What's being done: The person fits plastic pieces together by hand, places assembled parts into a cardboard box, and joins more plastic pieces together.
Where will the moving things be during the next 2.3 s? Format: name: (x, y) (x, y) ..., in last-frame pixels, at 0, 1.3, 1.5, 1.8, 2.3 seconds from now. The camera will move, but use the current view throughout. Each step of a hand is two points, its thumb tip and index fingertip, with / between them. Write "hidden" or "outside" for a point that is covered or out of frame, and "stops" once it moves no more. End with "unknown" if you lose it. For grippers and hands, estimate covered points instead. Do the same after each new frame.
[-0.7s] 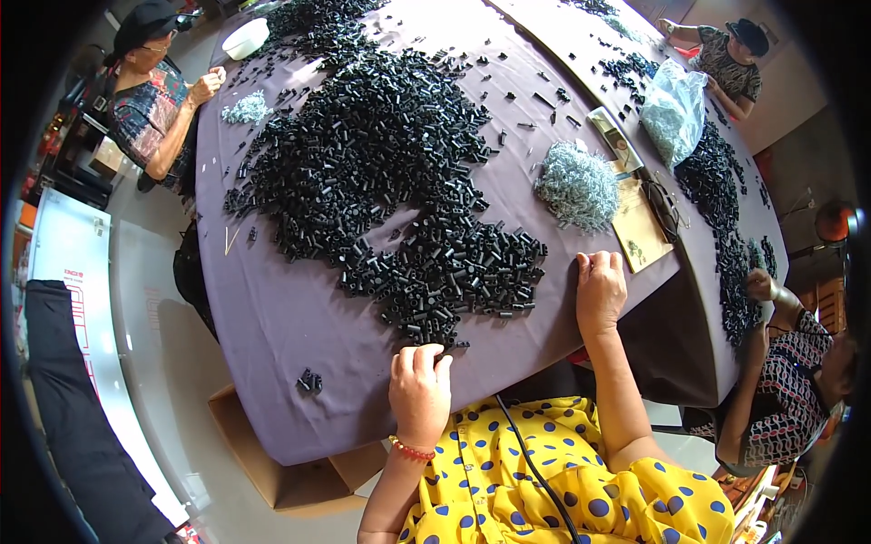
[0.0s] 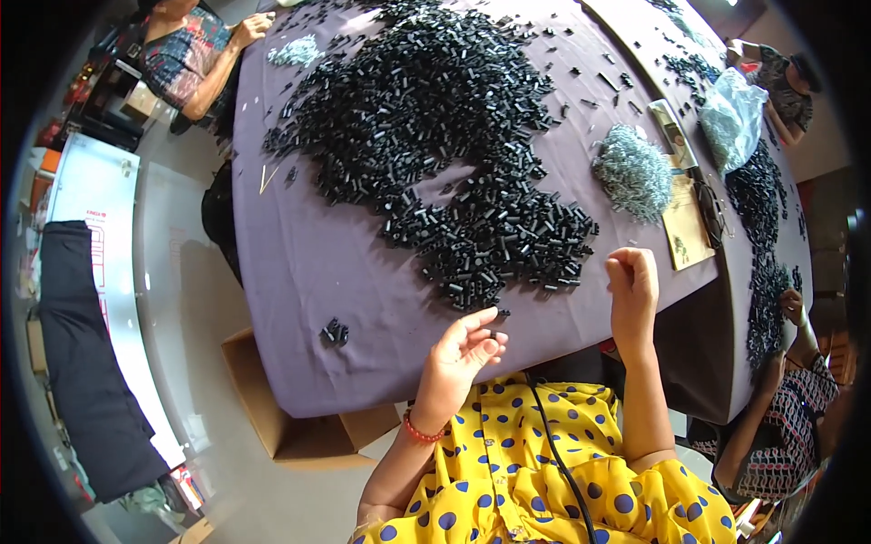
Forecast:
right hand: (608, 265)/(614, 263) (515, 329)/(519, 327) (512, 328)/(519, 325) (512, 328)/(511, 322) (510, 334)/(502, 323)

